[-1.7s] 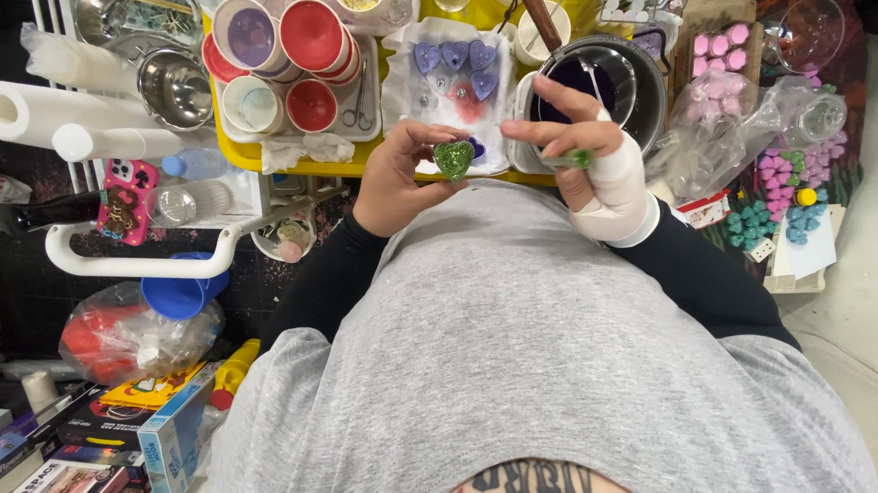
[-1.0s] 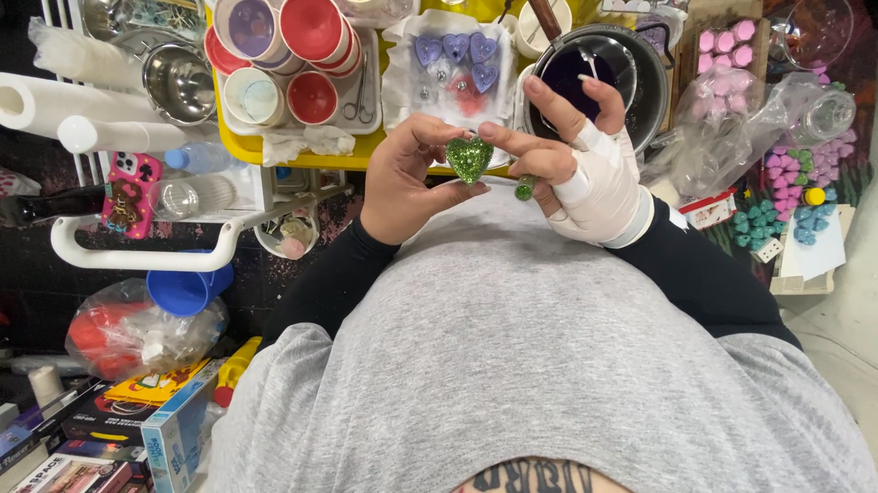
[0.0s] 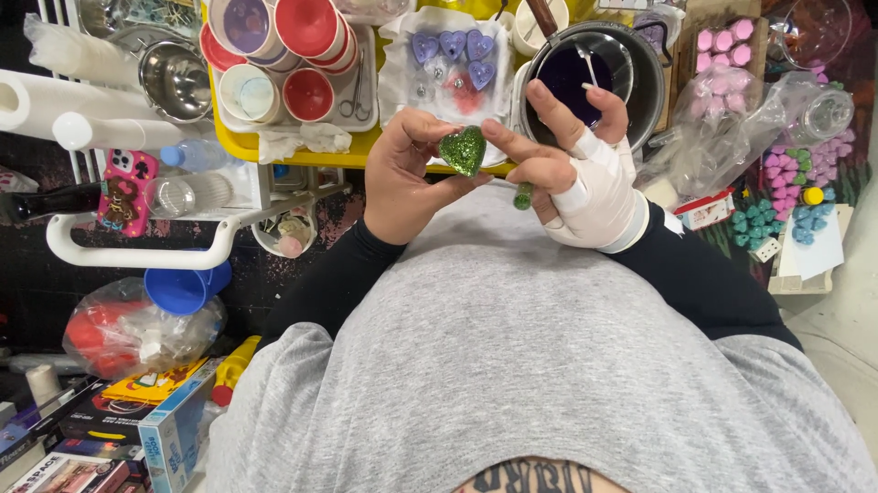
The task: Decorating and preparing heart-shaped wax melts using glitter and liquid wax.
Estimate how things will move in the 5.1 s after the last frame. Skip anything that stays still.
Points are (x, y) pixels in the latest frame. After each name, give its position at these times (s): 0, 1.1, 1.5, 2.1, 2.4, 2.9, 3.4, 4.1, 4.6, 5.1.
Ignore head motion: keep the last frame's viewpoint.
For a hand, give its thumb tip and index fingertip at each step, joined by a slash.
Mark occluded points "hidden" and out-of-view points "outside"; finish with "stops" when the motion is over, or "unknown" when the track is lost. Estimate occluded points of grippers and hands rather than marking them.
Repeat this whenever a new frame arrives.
green glitter wax heart: (462, 149) (397, 135) (409, 131) stops
green glitter tube: (524, 196) (591, 127) (593, 148) (593, 155) (593, 154) (569, 147) (553, 147) (553, 152) (517, 146) (507, 152)
left hand: (479, 179)/(453, 134) (412, 151)/(391, 119) (420, 148)/(404, 117) (424, 152)/(408, 121) (422, 154)/(407, 121) (361, 140)/(356, 127) (386, 117)/(403, 101) (389, 112)/(400, 94) (318, 151)/(313, 145) (370, 105)/(370, 99)
right hand: (537, 166)/(527, 168) (598, 139)/(582, 132) (592, 164)/(582, 146) (592, 168)/(581, 151) (591, 168)/(579, 153) (566, 163)/(558, 148) (550, 162)/(542, 149) (552, 166)/(543, 150) (515, 161)/(510, 147) (501, 165)/(498, 151)

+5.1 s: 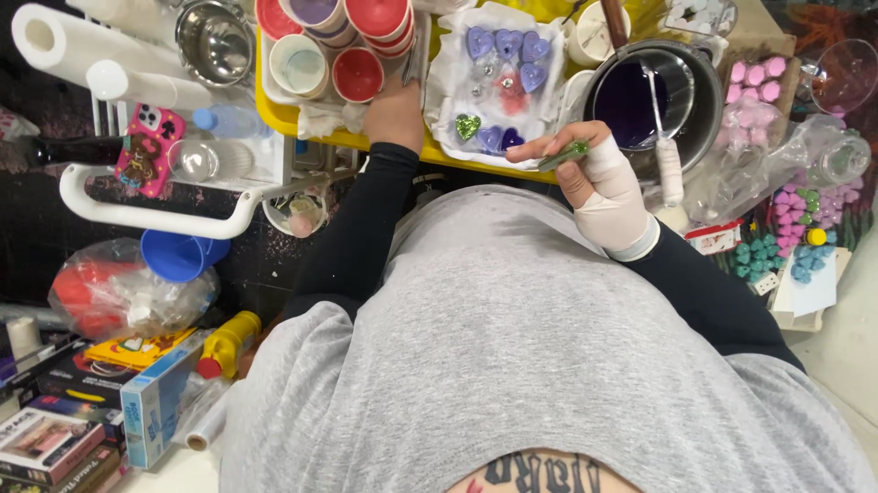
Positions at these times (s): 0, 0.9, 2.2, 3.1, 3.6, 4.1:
green glitter tube: (564, 156) (559, 145) (588, 173) hidden hidden hidden
left hand: (410, 95)/(411, 88) (535, 140)/(530, 117) (584, 173)/(603, 158) outside unknown
right hand: (556, 168)/(554, 154) (556, 165)/(564, 145) (579, 186)/(567, 174) (730, 183)/(704, 163) (703, 176)/(681, 161) (710, 161)/(689, 144)

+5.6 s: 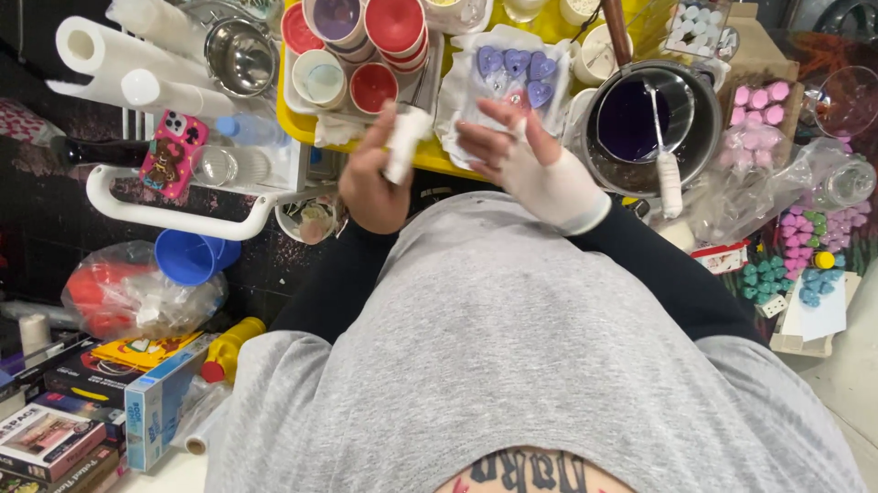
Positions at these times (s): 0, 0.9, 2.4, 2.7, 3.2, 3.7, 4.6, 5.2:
crumpled white tissue: (405, 142) (381, 146) (408, 189) (434, 139) (447, 135) (456, 126) (430, 59) (430, 59)
left hand: (409, 150)/(389, 155) (380, 166)/(392, 136) (431, 158)/(425, 128) (433, 176)/(434, 133) (440, 160)/(437, 116) (425, 148)/(447, 124) (423, 142)/(433, 119) (426, 140)/(434, 129)
right hand: (542, 115)/(478, 103) (522, 94)/(445, 111) (437, 197)/(433, 179) (463, 149)/(448, 132) (459, 149)/(457, 128) (533, 161)/(537, 151) (520, 148)/(532, 119) (754, 64)/(756, 66)

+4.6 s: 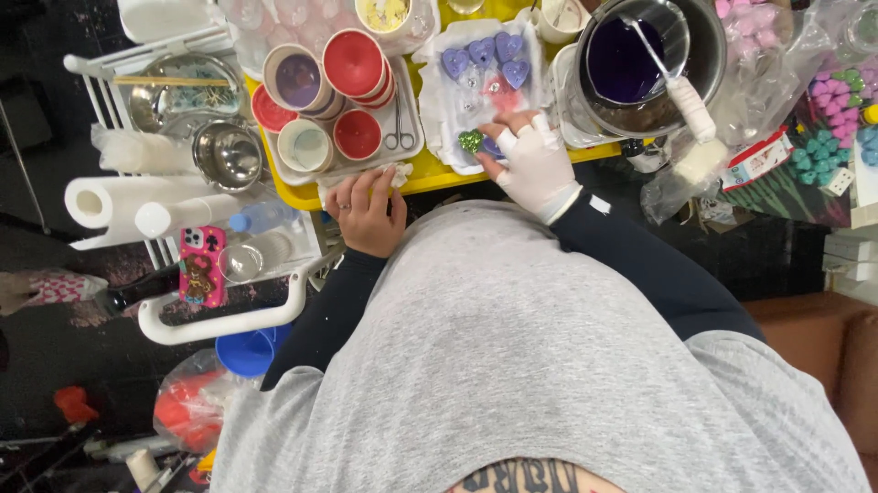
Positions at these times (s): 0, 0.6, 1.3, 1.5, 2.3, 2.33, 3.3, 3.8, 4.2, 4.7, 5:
right hand: (482, 161)/(481, 132) (658, 6)/(662, 6) outside outside outside outside outside outside outside outside outside

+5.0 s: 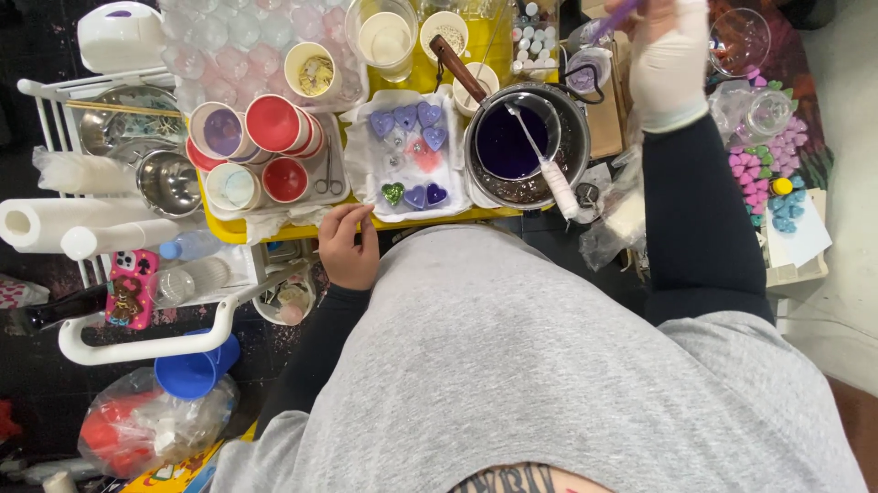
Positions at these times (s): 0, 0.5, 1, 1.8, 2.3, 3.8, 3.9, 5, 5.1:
purple glitter tube: (616, 18) (498, 203) (479, 212) (461, 221) (511, 206) (519, 205) (514, 204) (513, 200) (504, 200)
small white tube cap: hidden (498, 198) (476, 207) (441, 222) hidden hidden hidden hidden hidden
left hand: (368, 217)/(369, 206) (479, 212)/(485, 178) (492, 226)/(495, 196) (442, 236)/(459, 210) (367, 179)/(362, 160) (404, 187)/(395, 173) (421, 205)/(410, 183) (430, 211)/(411, 182) (432, 219)/(414, 186)
right hand: outside/(625, 2) (510, 203)/(489, 202) (491, 218)/(467, 207) (463, 239)/(459, 215) (524, 219)/(500, 210) (526, 219)/(505, 212) (523, 219)/(502, 211) (523, 213)/(501, 207) (515, 213)/(493, 207)

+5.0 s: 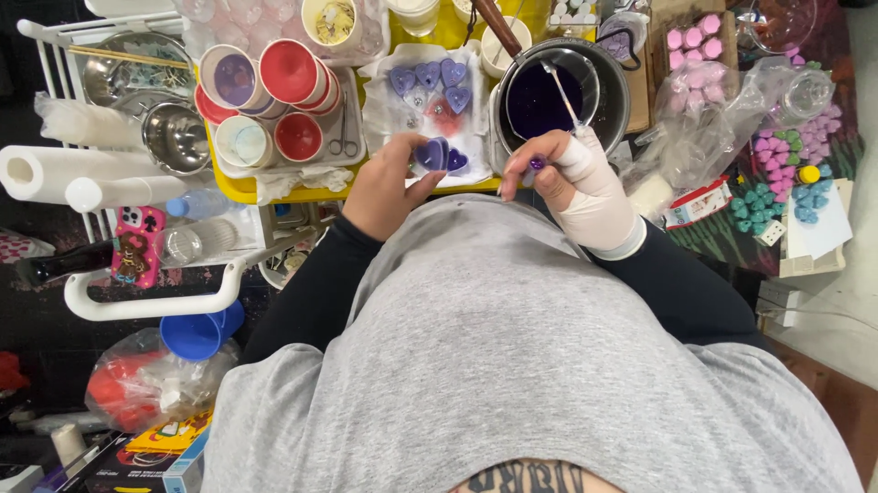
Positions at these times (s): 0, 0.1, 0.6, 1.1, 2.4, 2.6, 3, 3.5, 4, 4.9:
purple glitter tube: (536, 164) (527, 165) (535, 166) (555, 164) (491, 209) (487, 209) (482, 208) (487, 202) stops
lavender wax heart: (432, 155) (435, 160) (476, 171) (483, 187) (460, 211) stops
left hand: (443, 177)/(424, 144) (445, 185)/(428, 147) (487, 205)/(486, 146) (492, 221)/(503, 165) (489, 231)/(490, 200) (489, 232)/(489, 202) stops
right hand: (547, 179)/(522, 172) (538, 178)/(513, 172) (542, 180)/(518, 176) (549, 179)/(537, 152) (508, 209)/(496, 195) (510, 207)/(491, 196) (520, 208)/(490, 203) (521, 207)/(491, 203) (521, 208)/(490, 203) (517, 208)/(482, 202)

